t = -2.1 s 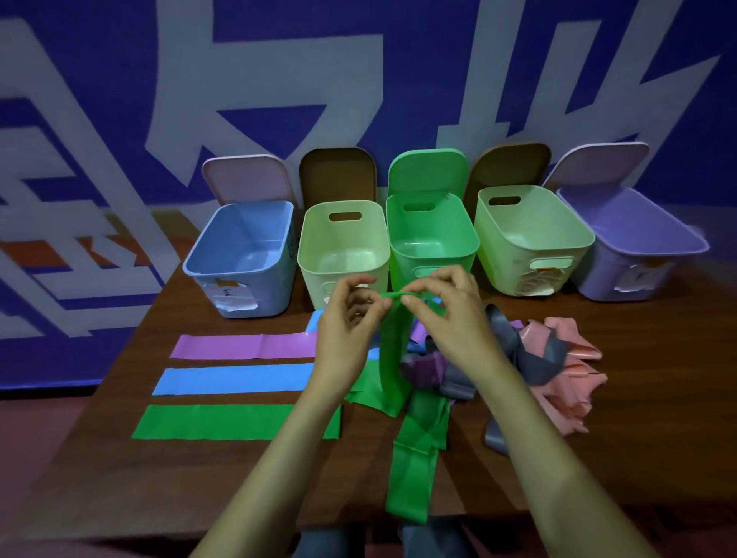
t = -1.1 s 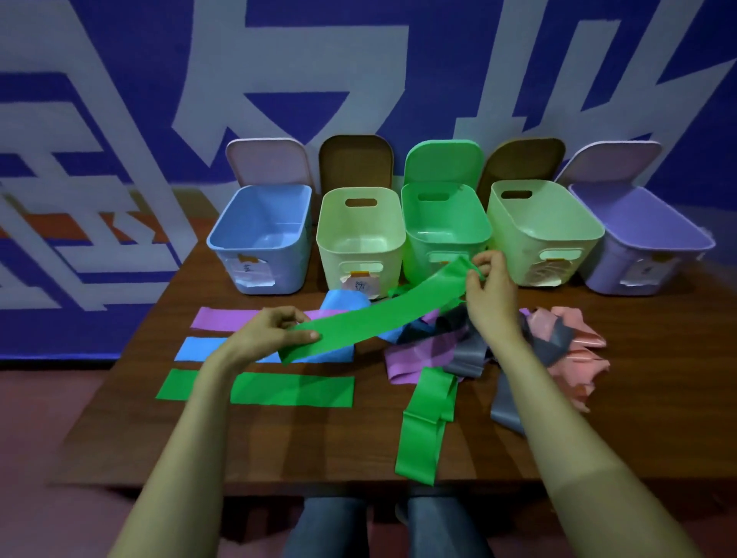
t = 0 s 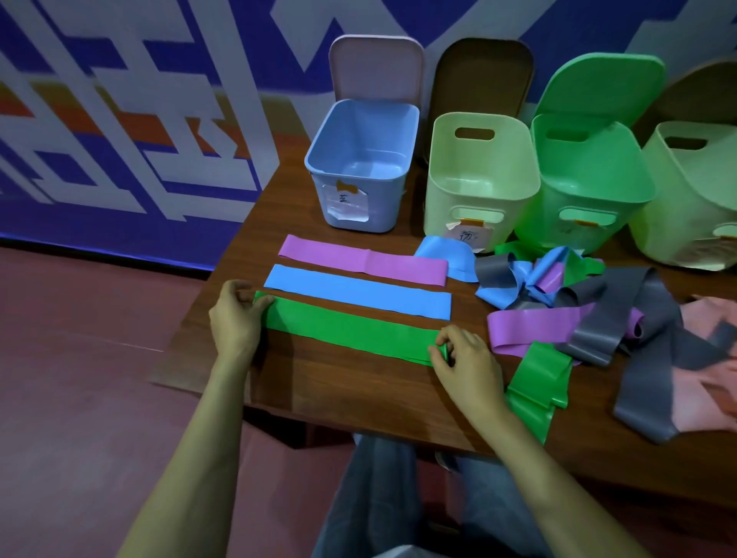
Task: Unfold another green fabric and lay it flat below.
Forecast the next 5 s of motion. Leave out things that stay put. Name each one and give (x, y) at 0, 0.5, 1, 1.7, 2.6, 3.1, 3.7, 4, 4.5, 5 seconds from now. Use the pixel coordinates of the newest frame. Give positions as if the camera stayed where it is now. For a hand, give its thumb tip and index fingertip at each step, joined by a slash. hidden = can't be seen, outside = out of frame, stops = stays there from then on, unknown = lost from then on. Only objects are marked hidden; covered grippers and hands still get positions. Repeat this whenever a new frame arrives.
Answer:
green fabric band: (351, 331) (348, 331) (351, 338) (371, 343) stops
green fabric band: (537, 389) (537, 389) (537, 389) (537, 389) (586, 345) (629, 324) (685, 295) (645, 289) (547, 276) (402, 310)
left hand: (271, 295)/(250, 287) (271, 297)/(249, 300) (265, 309)/(241, 296) (541, 398)/(515, 366) (592, 306)/(604, 274) (648, 273)/(657, 225) (704, 300)/(672, 265) (611, 336)/(603, 340) (483, 295)/(465, 295) (306, 293)/(298, 280)
right hand: (433, 350)/(441, 350) (432, 352)/(432, 335) (435, 339)/(429, 327) (551, 399)/(561, 378) (641, 312)/(626, 293) (654, 283)/(660, 269) outside/(735, 188) outside (707, 232)/(709, 221) (520, 321)/(522, 297)

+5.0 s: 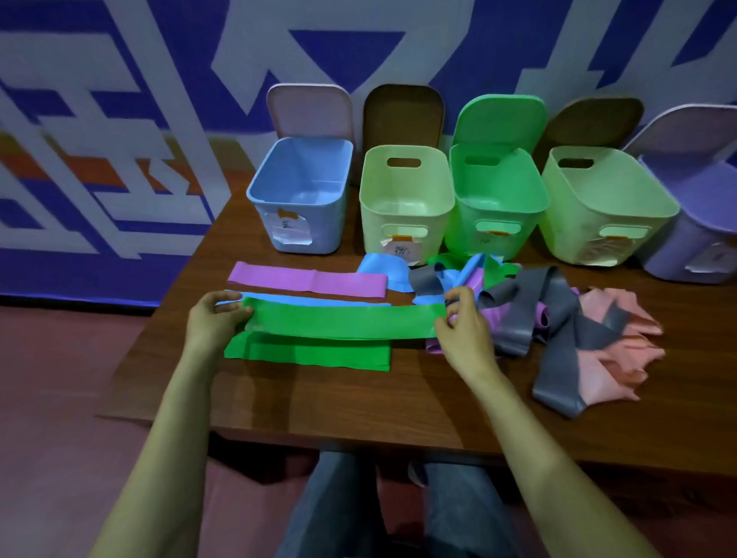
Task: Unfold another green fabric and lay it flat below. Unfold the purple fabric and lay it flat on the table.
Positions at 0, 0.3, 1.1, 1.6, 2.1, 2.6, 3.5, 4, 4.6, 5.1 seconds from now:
green fabric band: (343, 322) (302, 339) (295, 349) (295, 348) (277, 347) stops
purple fabric band: (493, 318) (493, 318) (493, 318) (493, 318) (493, 318) (493, 318) (493, 318) (485, 330) (497, 288) (536, 265)
gray fabric band: (521, 311) (521, 311) (521, 311) (521, 311) (521, 311) (521, 311) (551, 236) (553, 299) (532, 350) (532, 350)
left hand: (250, 313)/(241, 301) (204, 323)/(207, 317) (190, 333)/(201, 326) (193, 343)/(198, 338) (393, 325)/(383, 308) (492, 301)/(490, 275) (449, 268)/(445, 251) (484, 303)/(470, 306) (472, 221)/(476, 233) (452, 246)/(457, 244)
right hand: (444, 321)/(444, 299) (395, 338)/(386, 328) (374, 348)/(371, 337) (375, 345)/(372, 332) (452, 335)/(451, 321) (526, 300)/(537, 259) (549, 224)/(538, 216) (590, 271)/(574, 258) (507, 282)/(501, 274) (566, 209)/(557, 211)

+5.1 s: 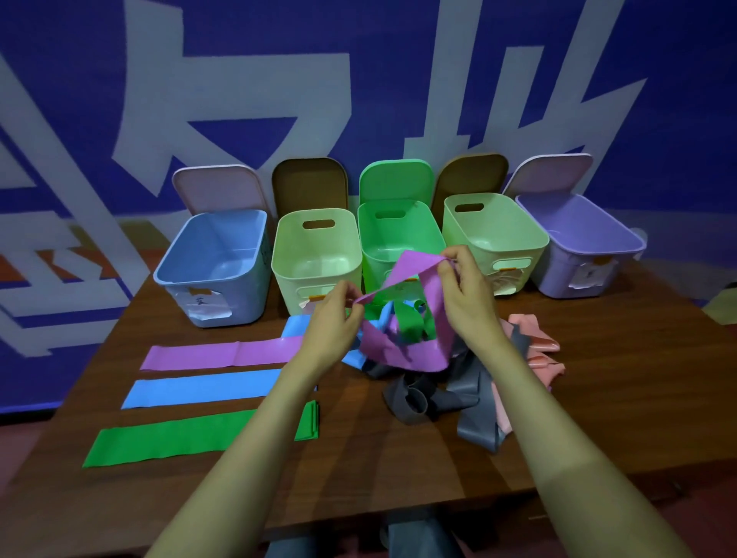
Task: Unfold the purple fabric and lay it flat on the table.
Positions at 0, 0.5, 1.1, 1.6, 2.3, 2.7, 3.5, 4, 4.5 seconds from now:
purple fabric band: (417, 316) (394, 329) (378, 339) (378, 340) (387, 358) (392, 338) (410, 332) (363, 275) (321, 317)
left hand: (356, 303)/(360, 300) (351, 308)/(350, 314) (314, 307)/(313, 307) (286, 317)/(291, 300) (348, 329)/(359, 317) (380, 317)/(383, 291) (400, 298)/(398, 299) (279, 272)/(284, 272) (214, 321)/(236, 313)
right hand: (441, 259)/(435, 261) (450, 274)/(448, 286) (418, 327)/(436, 301) (452, 314)/(445, 311) (449, 374)/(451, 331) (393, 356)/(400, 337) (393, 329)/(401, 310) (428, 277)/(434, 273) (398, 318)/(403, 302)

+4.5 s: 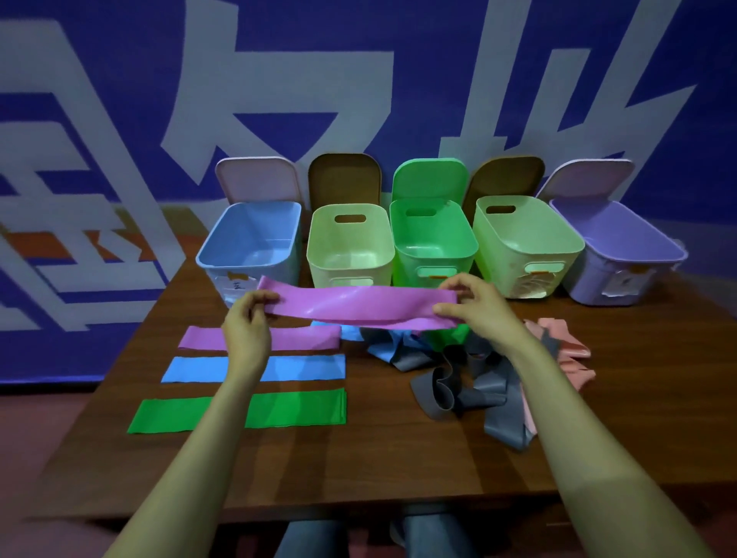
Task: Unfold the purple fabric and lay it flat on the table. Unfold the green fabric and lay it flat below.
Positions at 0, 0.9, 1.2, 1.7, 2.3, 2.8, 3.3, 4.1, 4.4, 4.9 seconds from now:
purple fabric band: (359, 306) (259, 336) (258, 335) (256, 337) (264, 334) stops
green fabric band: (447, 337) (447, 337) (447, 337) (447, 337) (447, 337) (447, 337) (447, 337) (468, 320) (487, 302) (434, 343)
left hand: (254, 305)/(275, 298) (176, 338)/(185, 328) (180, 334)/(187, 327) (182, 334)/(187, 328) (269, 325)/(259, 302) (409, 353)/(406, 335) (392, 349)/(393, 340) (450, 347)/(459, 303) (448, 286)/(456, 284) (420, 290)/(418, 291)
right hand: (432, 312)/(439, 297) (336, 330)/(331, 329) (335, 330)/(325, 331) (330, 330)/(325, 331) (357, 312)/(351, 294) (461, 355)/(459, 339) (445, 357)/(449, 325) (471, 337)/(478, 316) (520, 304)/(521, 282) (481, 303)/(488, 289)

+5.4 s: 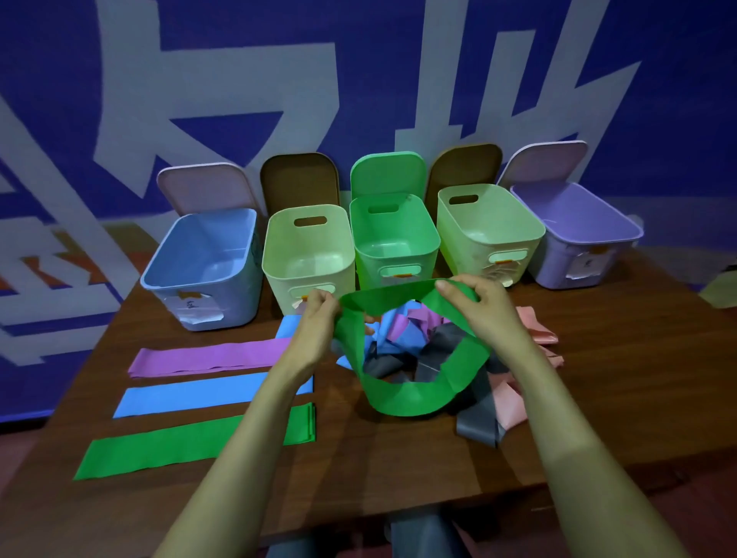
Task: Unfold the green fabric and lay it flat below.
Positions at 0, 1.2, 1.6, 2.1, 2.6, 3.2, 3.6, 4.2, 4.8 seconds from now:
green fabric band: (410, 347) (406, 358) (422, 336) (408, 269) (376, 258) (370, 267) (379, 264) (334, 289) (199, 424)
left hand: (342, 301)/(335, 304) (401, 316)/(395, 307) (425, 319)/(422, 298) (394, 312)/(396, 316) (304, 319)/(312, 295) (282, 288)/(293, 284) (297, 290)/(306, 296) (248, 303)/(248, 306) (113, 418)/(101, 428)
right hand: (437, 282)/(433, 285) (408, 325)/(401, 304) (417, 285)/(411, 276) (450, 193)/(441, 192) (448, 209)/(439, 206) (456, 234)/(449, 234) (461, 219)/(454, 212) (426, 263)/(432, 254) (310, 400)/(308, 400)

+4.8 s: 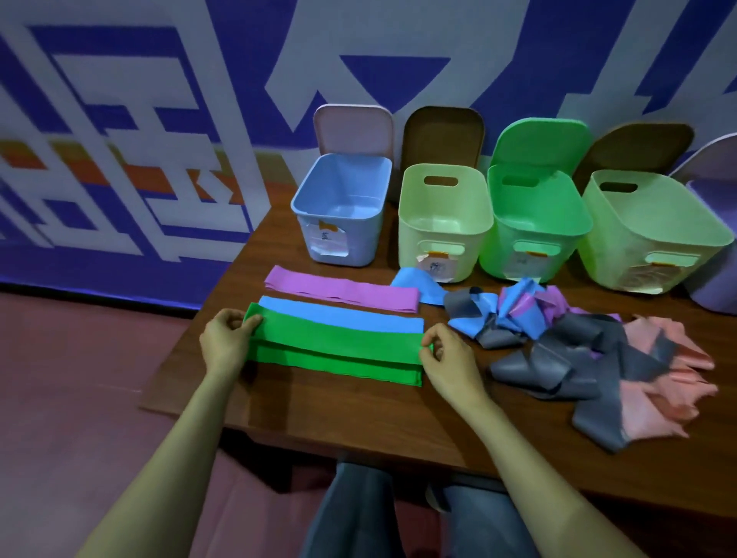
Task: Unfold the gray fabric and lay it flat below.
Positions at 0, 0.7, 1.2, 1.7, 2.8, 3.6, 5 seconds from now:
green fabric band: (335, 338) (327, 357) (331, 359) (325, 353) stops
gray fabric band: (544, 364) (544, 364) (544, 364) (538, 366) (547, 329) (554, 310) (504, 257)
left hand: (258, 315)/(247, 321) (241, 337)/(231, 341) (293, 330)/(280, 312) (522, 367)/(513, 351) (534, 309)/(536, 293) (543, 336)/(552, 330) (422, 255)/(424, 256)
right hand: (425, 349)/(426, 348) (408, 367)/(406, 367) (411, 362)/(408, 353) (544, 383)/(554, 360) (607, 314)/(600, 300) (587, 251)/(605, 233) (608, 254)/(631, 247)

